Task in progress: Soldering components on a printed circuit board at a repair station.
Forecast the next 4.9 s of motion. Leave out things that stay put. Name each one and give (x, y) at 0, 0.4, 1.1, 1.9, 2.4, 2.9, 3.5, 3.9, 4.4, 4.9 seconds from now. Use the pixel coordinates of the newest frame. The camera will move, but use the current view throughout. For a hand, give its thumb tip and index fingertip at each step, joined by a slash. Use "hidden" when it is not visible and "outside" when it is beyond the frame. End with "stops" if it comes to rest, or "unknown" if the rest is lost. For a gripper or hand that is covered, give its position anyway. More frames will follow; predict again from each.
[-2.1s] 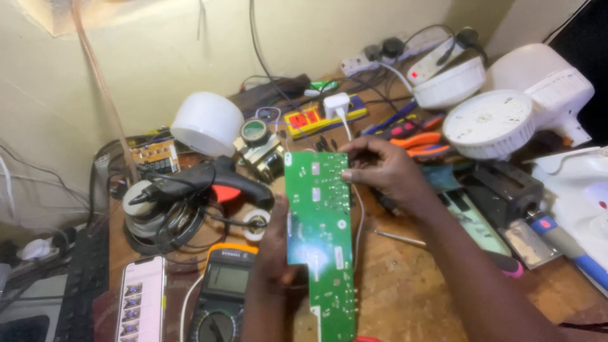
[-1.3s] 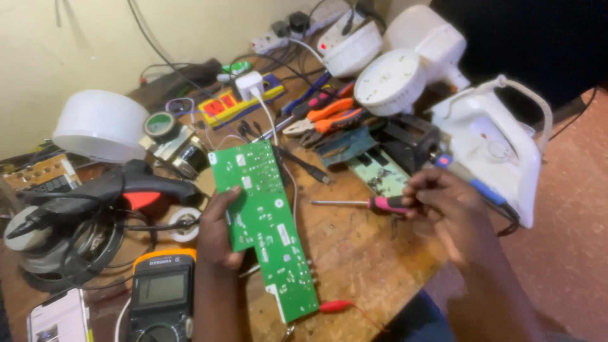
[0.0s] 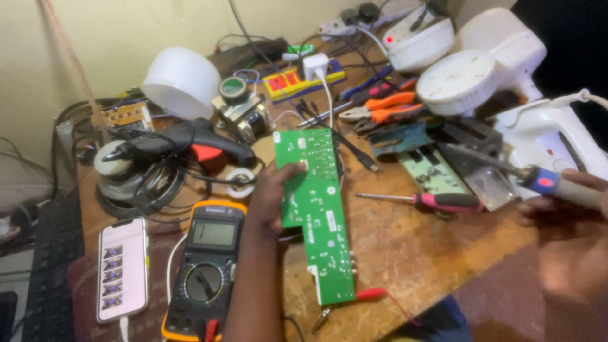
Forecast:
blue and grey soldering iron: (566, 189) (404, 183) (399, 184) (398, 184) (400, 182) (396, 183) (396, 184) (396, 185) (400, 183) (403, 181)
right hand: (602, 191)/(565, 176) (420, 188)/(403, 173) (417, 185)/(396, 175) (416, 184)/(396, 175) (421, 182)/(399, 174) (415, 183)/(393, 174) (416, 184)/(394, 176) (415, 185)/(396, 178) (419, 182)/(397, 176) (422, 183)/(402, 173)

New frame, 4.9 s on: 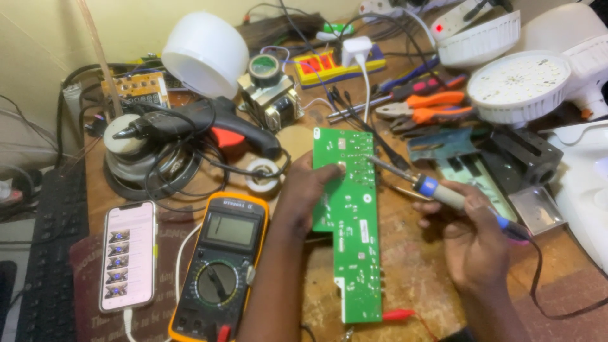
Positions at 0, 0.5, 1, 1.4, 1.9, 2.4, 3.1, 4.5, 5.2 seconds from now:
blue and grey soldering iron: (447, 197) (449, 202) (442, 203) (442, 203) (441, 206) (447, 205) (444, 211) (447, 214) (447, 207)
right hand: (470, 202)/(446, 186) (471, 206)/(448, 192) (467, 207)/(443, 194) (466, 204)/(442, 196) (462, 209)/(443, 199) (471, 206)/(446, 196) (463, 216)/(447, 202) (466, 218)/(447, 205) (470, 212)/(448, 195)

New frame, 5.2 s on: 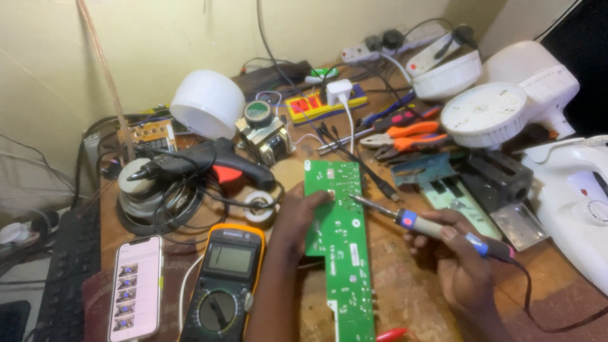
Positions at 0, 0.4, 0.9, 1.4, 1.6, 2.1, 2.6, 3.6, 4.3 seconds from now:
green printed circuit board: (341, 245) (341, 246) (342, 244) (341, 251) (343, 261) (342, 271) (341, 272) (334, 248) (336, 252)
blue and grey soldering iron: (427, 227) (423, 222) (418, 223) (431, 216) (437, 224) (436, 225) (449, 165) (413, 166) (414, 164)
left hand: (331, 196)/(331, 189) (330, 197)/(331, 186) (330, 195)/(330, 183) (326, 186)/(304, 176) (328, 199)/(327, 189) (328, 198)/(321, 195) (311, 182)/(312, 190) (305, 178)/(315, 188) (305, 180)/(316, 191)
right hand: (447, 231)/(427, 216) (442, 225)/(421, 211) (434, 228)/(417, 213) (454, 224)/(426, 200) (453, 231)/(432, 211) (456, 230)/(431, 212) (456, 139)/(444, 155) (421, 137)/(409, 157) (421, 139)/(407, 155)

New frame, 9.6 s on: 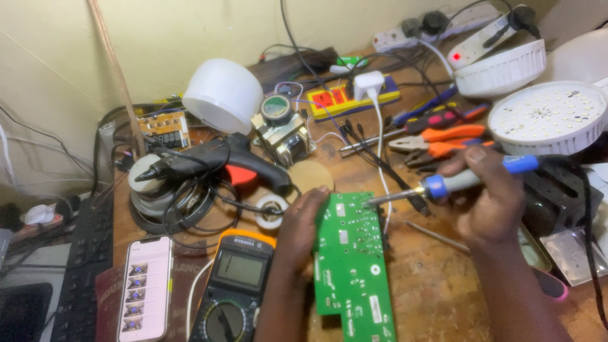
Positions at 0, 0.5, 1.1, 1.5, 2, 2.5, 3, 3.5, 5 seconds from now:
green printed circuit board: (353, 276) (353, 274) (350, 268) (350, 268) (348, 267) (351, 269) (353, 272) (353, 273) (370, 293)
blue and grey soldering iron: (459, 181) (463, 172) (457, 172) (457, 173) (458, 171) (456, 172) (459, 173) (458, 173) (467, 154)
left hand: (326, 190)/(330, 204) (327, 191)/(328, 200) (325, 190)/(331, 200) (323, 189)/(335, 198) (323, 188)/(335, 198) (323, 189)/(333, 200) (325, 190)/(334, 194) (324, 189)/(335, 198) (347, 224)/(348, 204)
right hand: (473, 152)/(453, 170) (478, 145)/(456, 160) (471, 144)/(450, 162) (470, 145)/(450, 164) (472, 143)/(452, 160) (469, 145)/(448, 164) (471, 145)/(451, 164) (471, 145)/(450, 163) (495, 137)/(454, 133)

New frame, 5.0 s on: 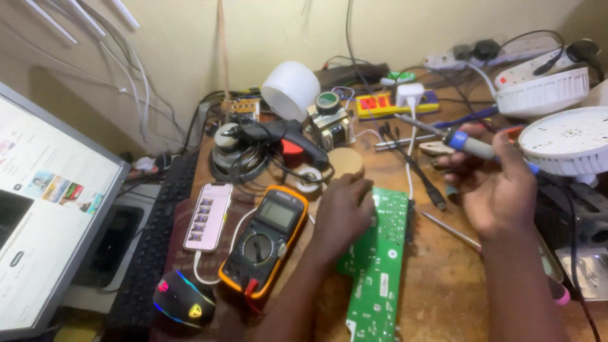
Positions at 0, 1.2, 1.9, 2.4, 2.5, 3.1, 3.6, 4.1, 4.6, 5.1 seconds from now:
blue and grey soldering iron: (478, 149) (486, 166) (493, 172) stops
left hand: (367, 197)/(372, 184) (330, 205)/(331, 195) (386, 191)/(390, 189) (386, 190)/(388, 189) (386, 191)/(387, 190) (388, 191)/(395, 186) (385, 189)/(391, 183) stops
right hand: (502, 136)/(469, 132) (490, 141)/(474, 158) (494, 148)/(487, 158) (490, 149)/(485, 159) (491, 150)/(485, 160) (491, 152)/(486, 160) (491, 151)/(484, 162) (494, 152)/(487, 165) (488, 153)/(479, 165) (491, 154)/(481, 168)

